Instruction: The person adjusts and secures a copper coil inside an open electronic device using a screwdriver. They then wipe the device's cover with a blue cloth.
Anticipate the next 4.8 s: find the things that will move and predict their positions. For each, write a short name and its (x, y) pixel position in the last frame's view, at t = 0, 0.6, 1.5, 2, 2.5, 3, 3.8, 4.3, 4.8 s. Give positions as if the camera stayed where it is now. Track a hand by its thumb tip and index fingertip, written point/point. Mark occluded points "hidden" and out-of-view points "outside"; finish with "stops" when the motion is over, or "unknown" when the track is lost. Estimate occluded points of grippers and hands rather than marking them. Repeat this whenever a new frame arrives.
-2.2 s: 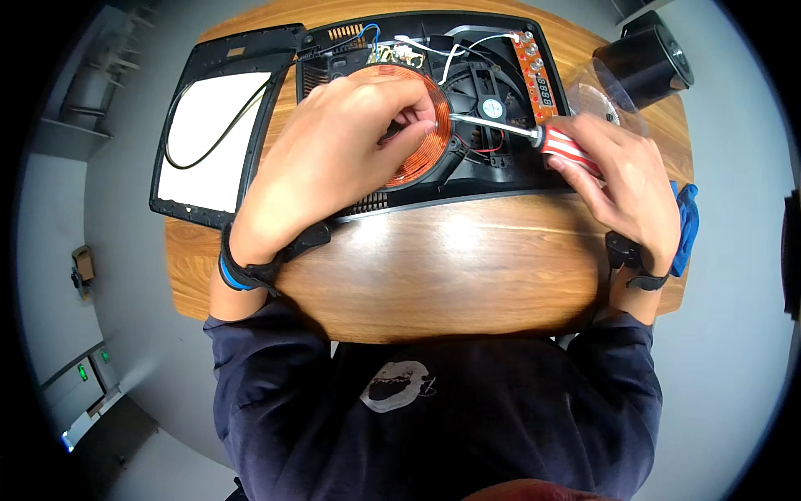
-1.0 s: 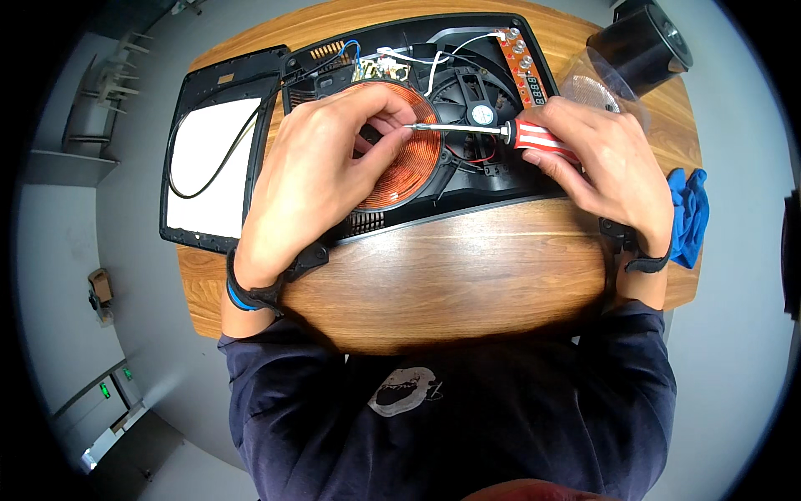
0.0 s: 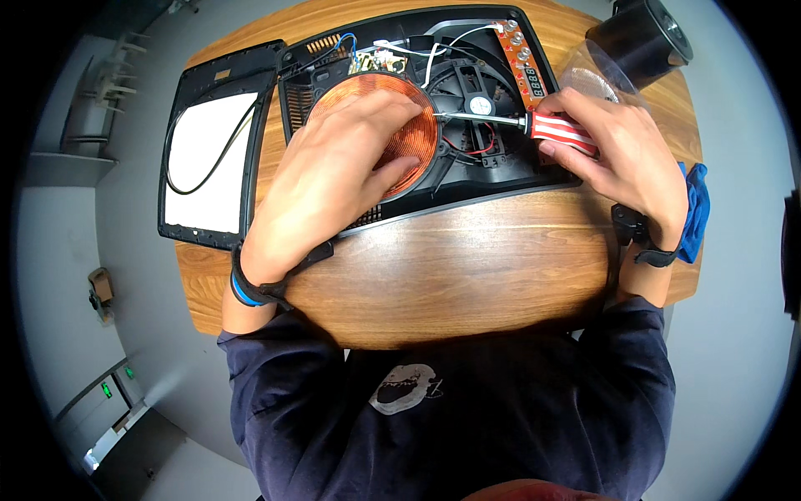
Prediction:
stars-and-stripes screwdriver: (534, 125) (535, 144) (518, 141) (498, 140) (448, 132) (456, 104) (467, 99) (454, 104) (443, 112)
small metal screw: (436, 115) (445, 146) (442, 148) (435, 152) (416, 163) (419, 160) (428, 155) (420, 159) (414, 163)
left hand: (405, 156)/(412, 106) (401, 182)/(421, 136) (401, 181)/(420, 137) (403, 186)/(425, 137) (405, 186)/(428, 135) (404, 184)/(426, 134) (404, 181)/(424, 135) stops
right hand: (545, 145)/(547, 113) (555, 159)/(557, 129) (549, 150)/(545, 122) (543, 142)/(516, 111) (491, 131)/(446, 87) (479, 114)/(471, 51) (478, 90)/(481, 29) (445, 107)/(466, 28) (459, 132)/(452, 65)

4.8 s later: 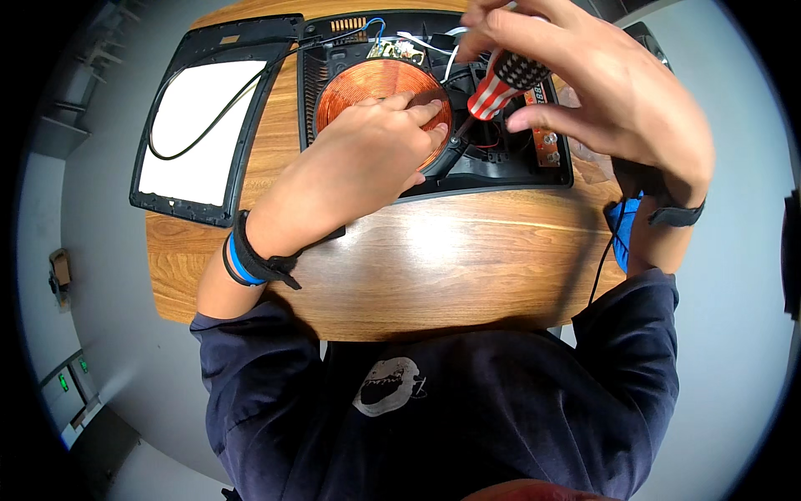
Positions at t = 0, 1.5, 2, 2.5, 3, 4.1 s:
right hand: (505, 116)/(504, 59) (513, 122)/(496, 63) (522, 114)/(519, 50) (549, 131)/(538, 66) (523, 119)/(522, 52) (525, 115)/(558, 65)

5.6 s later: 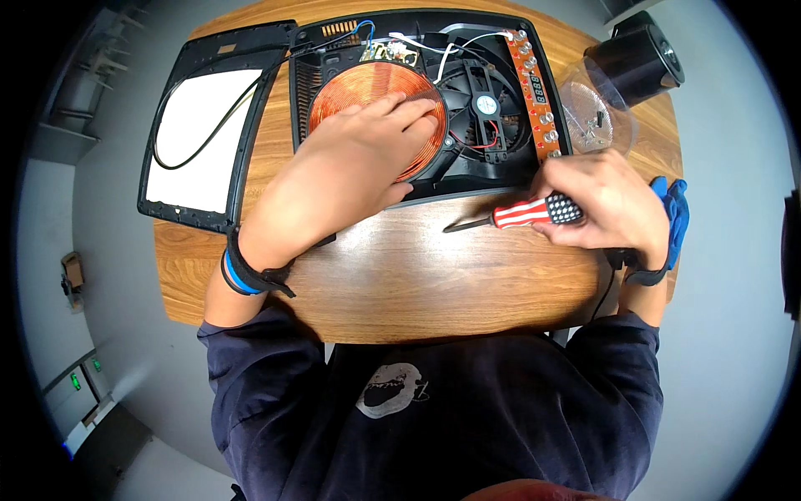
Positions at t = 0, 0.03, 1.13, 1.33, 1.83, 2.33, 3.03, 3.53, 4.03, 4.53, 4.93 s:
stars-and-stripes screwdriver: (513, 215) (509, 217) (486, 220) stops
left hand: (397, 177)/(429, 120) (395, 180)/(431, 118) (353, 196)/(395, 71) (346, 195)/(394, 73) (351, 195)/(393, 74) (351, 199)/(393, 80) (346, 121)/(354, 63) (326, 101)/(296, 55) stops
right hand: (542, 223)/(552, 193) (541, 226)/(547, 197) (517, 221)/(505, 209) (518, 151)/(507, 132) (502, 101)/(481, 71) (503, 92)/(488, 70) (465, 54)/(455, 34) (410, 55)/(403, 36) (397, 45)/(393, 30) (396, 49)/(389, 34) (404, 45)/(396, 26)

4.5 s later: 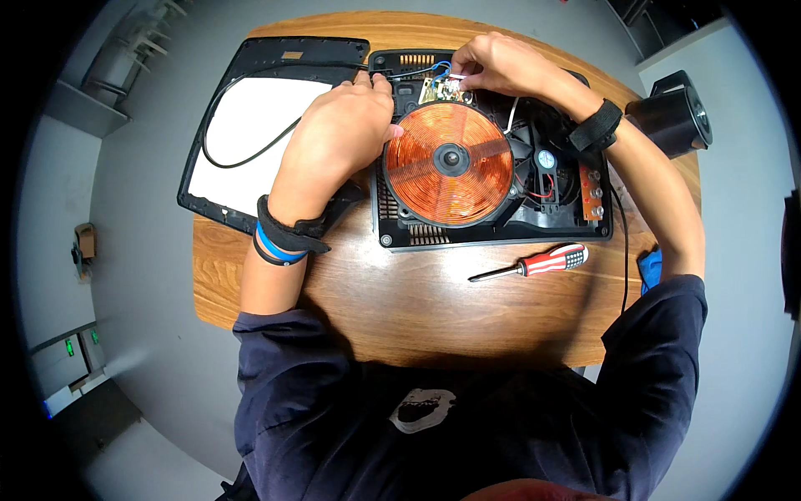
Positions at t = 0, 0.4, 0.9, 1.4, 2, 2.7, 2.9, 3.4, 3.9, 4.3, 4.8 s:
open induction cooker base with copper coil: (491, 147) (491, 147) (488, 148) (491, 168) (492, 196) (491, 188) (489, 187) (489, 187) (490, 188) (491, 190) (486, 180)
left hand: (396, 127)/(376, 82) (393, 128)/(373, 81) (405, 120)/(401, 82) (390, 137)/(386, 107) (369, 139)/(393, 92) (367, 148)/(387, 85) (370, 148)/(382, 99) (372, 145)/(378, 103) (376, 140)/(383, 97) (376, 137)/(387, 96) (385, 100)/(394, 84)
right hand: (461, 87)/(454, 70) (470, 85)/(462, 64) (576, 207)/(560, 139) (586, 218)/(558, 155) (582, 189)/(566, 150) (472, 134)/(466, 102) (479, 141)/(471, 108) (468, 143)/(465, 116) (467, 140)/(458, 112) (461, 141)/(452, 114) (467, 141)/(451, 113)

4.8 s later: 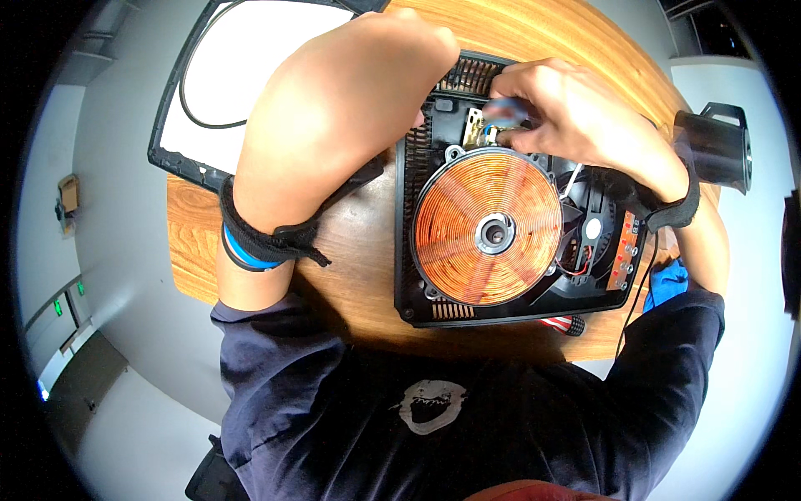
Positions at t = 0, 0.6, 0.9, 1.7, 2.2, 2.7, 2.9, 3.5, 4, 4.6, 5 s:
left hand: (430, 81)/(443, 56) (400, 101)/(426, 55) (452, 81)/(457, 58) (428, 135)/(456, 113) (423, 125)/(456, 115) (427, 132)/(447, 119) (422, 134)/(442, 121) (412, 128)/(446, 110) (407, 126)/(460, 108) (422, 127)/(460, 107) (489, 157)/(489, 113)
right hand: (511, 134)/(497, 95) (503, 137)/(493, 100) (504, 135)/(499, 103) (541, 109)/(524, 65) (672, 188)/(670, 179) (650, 200)/(656, 180) (646, 196)/(654, 181) (657, 195)/(658, 186) (658, 192)/(659, 179) (646, 186)/(648, 171) (648, 181)/(654, 177)

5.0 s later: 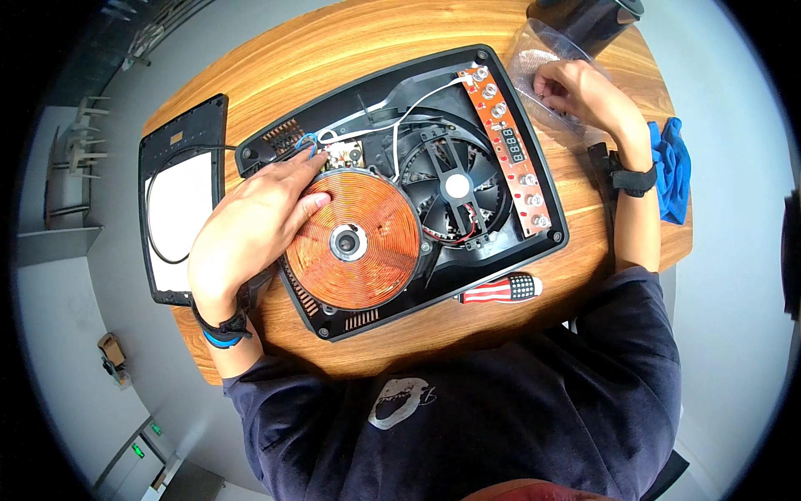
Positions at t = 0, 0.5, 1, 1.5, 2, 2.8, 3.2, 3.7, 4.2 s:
stars-and-stripes screwdriver: (477, 294) (477, 294) (477, 294) (477, 294) (477, 294) (477, 294) (460, 295) (470, 283) (495, 273)
small metal screw: hidden hidden (543, 92) (525, 77) (393, 188) (390, 201) (372, 198) (379, 209) (383, 209)
left hand: (324, 194)/(318, 158) (325, 199)/(317, 159) (327, 202)/(317, 161) (321, 186)/(315, 162) (371, 195)/(378, 165) (381, 211)/(374, 201) (359, 208)/(350, 202) (367, 215)/(358, 208) (366, 219)/(363, 207)
right hand: (549, 97)/(550, 89) (549, 96)/(552, 91) (548, 87)/(551, 83) (533, 80)/(532, 72) (414, 193)/(415, 171) (498, 292)/(471, 287) (497, 315)/(500, 304) (516, 313)/(512, 306) (483, 309)/(461, 293)

